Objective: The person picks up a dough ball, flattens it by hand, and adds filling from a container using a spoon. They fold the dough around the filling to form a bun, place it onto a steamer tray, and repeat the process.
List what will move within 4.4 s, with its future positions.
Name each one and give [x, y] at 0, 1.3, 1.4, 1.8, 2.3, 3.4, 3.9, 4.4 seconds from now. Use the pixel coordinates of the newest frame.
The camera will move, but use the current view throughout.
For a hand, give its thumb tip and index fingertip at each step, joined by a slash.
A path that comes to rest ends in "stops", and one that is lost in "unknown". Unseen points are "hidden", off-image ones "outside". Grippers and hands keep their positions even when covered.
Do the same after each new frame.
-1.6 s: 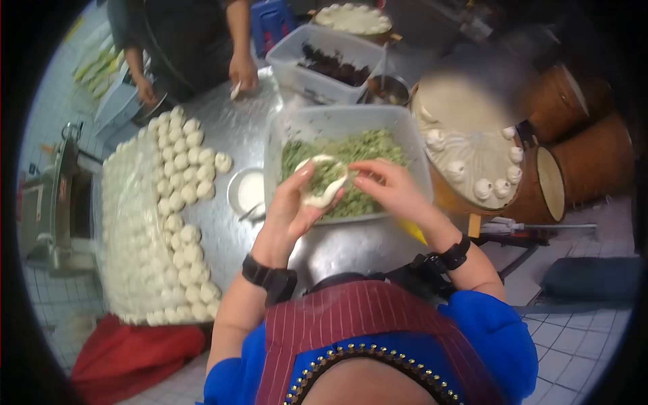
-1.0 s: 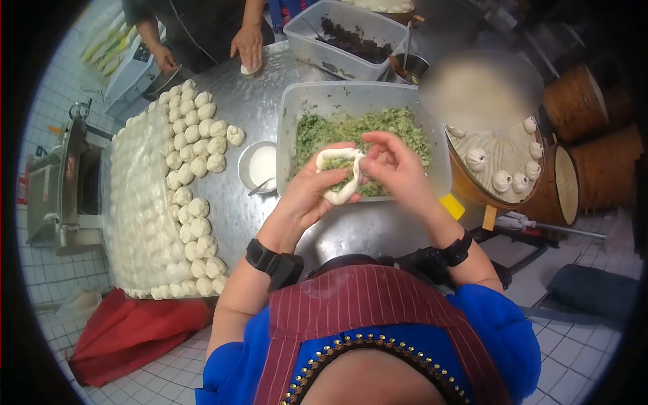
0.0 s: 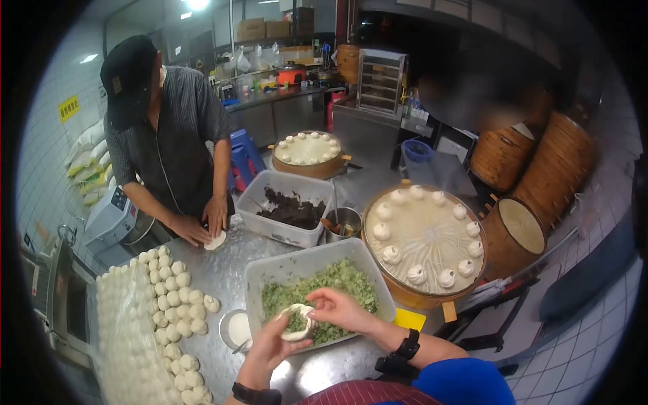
white filled dough bun: [296, 322] [298, 328] [296, 330] [299, 328] [294, 329] [291, 333] [292, 339] [290, 332]
left hand: [288, 317]/[299, 309] [293, 327]/[301, 317] [293, 326]/[301, 316] [296, 327]/[300, 313] [291, 321]/[296, 312] [273, 302]/[298, 316] [271, 300]/[297, 316] [270, 296]/[299, 316]
right hand: [311, 313]/[310, 308] [302, 324]/[301, 316] [302, 324]/[300, 316] [302, 322]/[297, 311] [301, 321]/[299, 315] [303, 327]/[297, 321] [299, 334]/[293, 328] [297, 326]/[290, 323]

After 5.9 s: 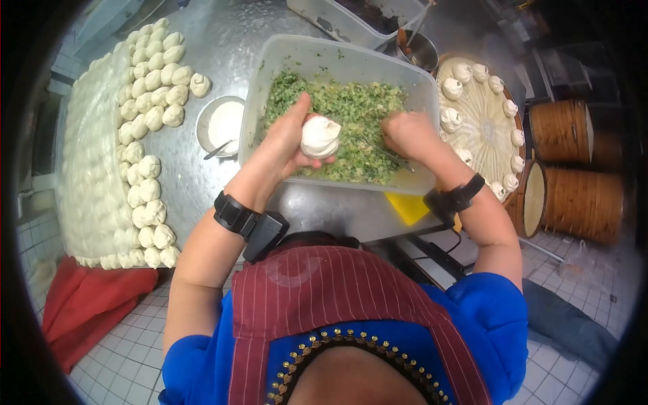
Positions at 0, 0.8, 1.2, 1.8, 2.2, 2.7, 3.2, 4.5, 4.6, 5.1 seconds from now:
white filled dough bun: [320, 138] [321, 142] [321, 142] [339, 142] [346, 156] [378, 129] [471, 119] [491, 129] stops
left hand: [303, 95]/[335, 129] [305, 102]/[338, 134] [305, 103]/[337, 134] [330, 98]/[353, 131] [361, 107]/[371, 138] [377, 75]/[401, 103] [434, 75]/[430, 97] [253, 91]/[284, 99] [206, 107]/[239, 106] [149, 247]/[156, 241]
right hand: [392, 135]/[395, 134] [404, 119]/[407, 118] [398, 120]/[404, 119] [372, 144]/[373, 138] [373, 154]/[374, 147] [409, 162]/[422, 101] [471, 140]/[485, 105] [521, 112]/[519, 103] [506, 93]/[501, 80] [183, 204]/[175, 196]

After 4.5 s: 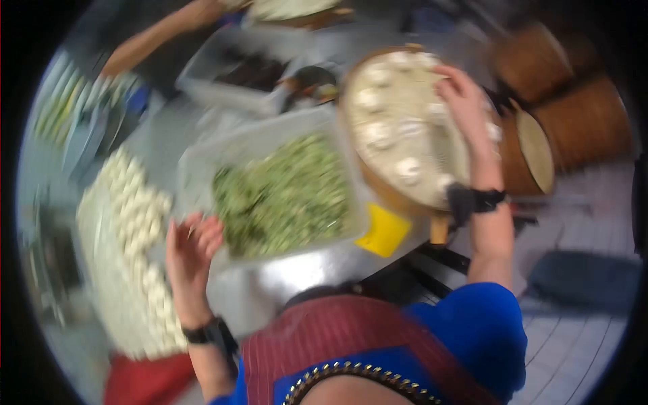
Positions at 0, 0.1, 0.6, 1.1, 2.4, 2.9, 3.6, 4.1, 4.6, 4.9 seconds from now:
left hand: [171, 223]/[197, 215] [151, 245]/[174, 232] [172, 336]/[177, 331] [169, 328]/[168, 326] [183, 334]/[178, 333] [186, 327]/[180, 328] [196, 328]/[190, 328] [193, 345]/[189, 348] [185, 337]/[188, 337] [190, 341]/[190, 346]
right hand: [440, 83]/[434, 72] [388, 82]/[377, 70] [167, 309]/[163, 303] [214, 182]/[218, 174] [204, 169]/[207, 170] [421, 106]/[418, 108] [443, 107]/[446, 111] [446, 93]/[444, 90] [167, 303]/[162, 298] [200, 317]/[201, 316]

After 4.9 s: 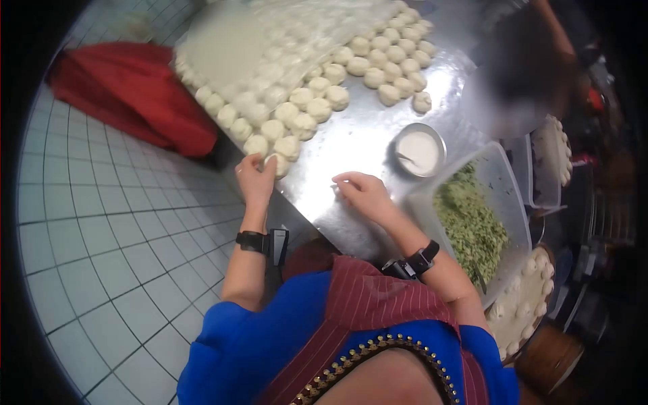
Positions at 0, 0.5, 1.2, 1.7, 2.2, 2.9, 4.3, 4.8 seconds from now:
white dough piece: [276, 165] [277, 166] [368, 186] [348, 187] [358, 189] [394, 207] [463, 196] [464, 189]
metal filling spoon: [479, 278] [479, 278] [479, 278] [479, 278] [479, 278] [479, 278] [474, 268] [467, 263]
left hand: [271, 159]/[259, 159] [277, 165]/[266, 156] [361, 189]/[359, 174] [345, 166]/[342, 176] [361, 162]/[356, 168] [394, 185]/[405, 189] [466, 197]/[468, 186] [477, 189]/[473, 185]
right hand: [341, 184]/[335, 180] [321, 180]/[319, 174] [370, 183]/[370, 179] [354, 196]/[356, 172] [373, 194]/[376, 184] [461, 232]/[467, 216] [478, 265]/[478, 264] [478, 272]/[469, 271]

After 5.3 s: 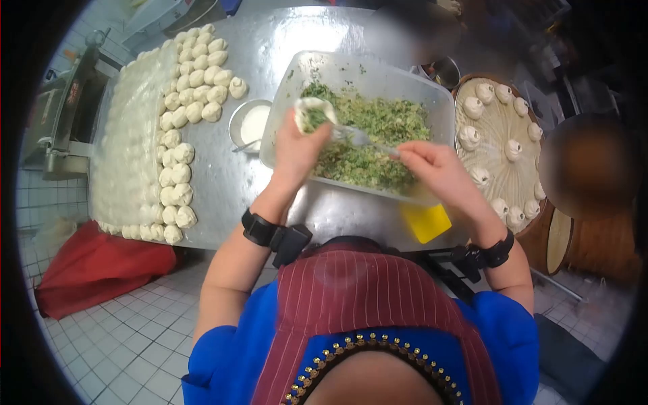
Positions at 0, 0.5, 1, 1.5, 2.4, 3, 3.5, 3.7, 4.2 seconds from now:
white dough piece: [315, 116] [297, 119] [333, 127] [330, 127] [361, 167] [356, 140] [349, 138] [352, 152] [349, 150]
metal filling spoon: [373, 144] [371, 179] [378, 137] [398, 167] hidden hidden hidden hidden hidden
left hand: [327, 125]/[317, 107] [309, 123]/[298, 103] [353, 126]/[345, 112] [340, 125]/[336, 108] [366, 165]/[375, 145] [345, 132]/[359, 124] [337, 129]/[351, 122] [351, 139]/[359, 134] [346, 132]/[356, 130]
right hand: [405, 156]/[395, 158] [389, 178]/[386, 179] [408, 150]/[396, 155] [410, 166]/[413, 167] [377, 153]/[376, 139] [375, 140]/[374, 124] [372, 144]/[373, 128] [368, 147]/[367, 129] [368, 148]/[369, 129]

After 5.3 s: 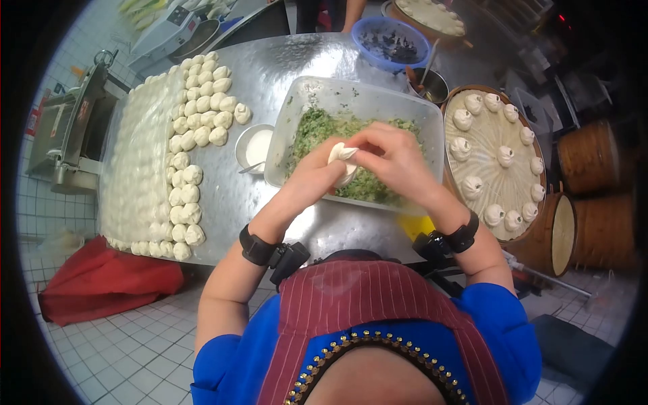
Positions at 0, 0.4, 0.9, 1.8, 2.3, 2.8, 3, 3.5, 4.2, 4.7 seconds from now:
white dough piece: [343, 162] [335, 163] [334, 173] [339, 162] [337, 166] [338, 169] [334, 164] [338, 165] [327, 156] [343, 158]
left hand: [344, 167]/[354, 151] [317, 121]/[350, 145] [326, 114]/[350, 148] [329, 118]/[350, 150] [329, 118]/[348, 158] [336, 123]/[352, 155] [326, 124]/[347, 155] [335, 124]/[351, 153] [315, 119]/[339, 145] [327, 125]/[356, 145]
right hand: [353, 157]/[352, 143] [351, 158]/[349, 147] [352, 169]/[346, 158] [360, 160]/[355, 151] [351, 168]/[351, 161] [357, 166]/[352, 157] [362, 159]/[353, 145] [360, 149]/[356, 138] [420, 144]/[420, 144] [399, 132]/[399, 132]

